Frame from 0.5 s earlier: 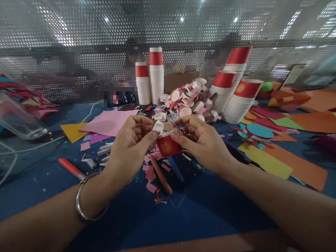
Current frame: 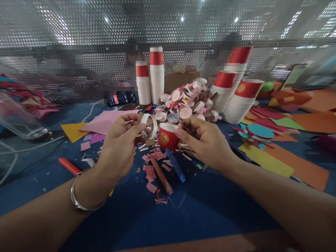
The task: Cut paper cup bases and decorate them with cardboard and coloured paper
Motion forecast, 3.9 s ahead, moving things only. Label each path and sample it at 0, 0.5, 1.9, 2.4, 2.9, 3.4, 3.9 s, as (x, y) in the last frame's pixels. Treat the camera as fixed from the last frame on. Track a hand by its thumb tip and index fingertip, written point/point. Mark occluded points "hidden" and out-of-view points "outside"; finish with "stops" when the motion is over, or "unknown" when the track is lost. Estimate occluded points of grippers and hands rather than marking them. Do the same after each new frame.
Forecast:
curled white paper strip: (149, 125) (148, 125) (160, 124) (164, 126) (162, 126) stops
left hand: (148, 123)/(140, 116) (148, 125)/(145, 119) (159, 130)/(162, 122) (162, 134)/(166, 120) (161, 135)/(167, 124) (159, 138)/(167, 125) (160, 136)/(163, 122)
right hand: (174, 131)/(178, 134) (173, 133)/(176, 135) (165, 144)/(177, 153) (165, 144)/(178, 155) (166, 144)/(181, 157) stops

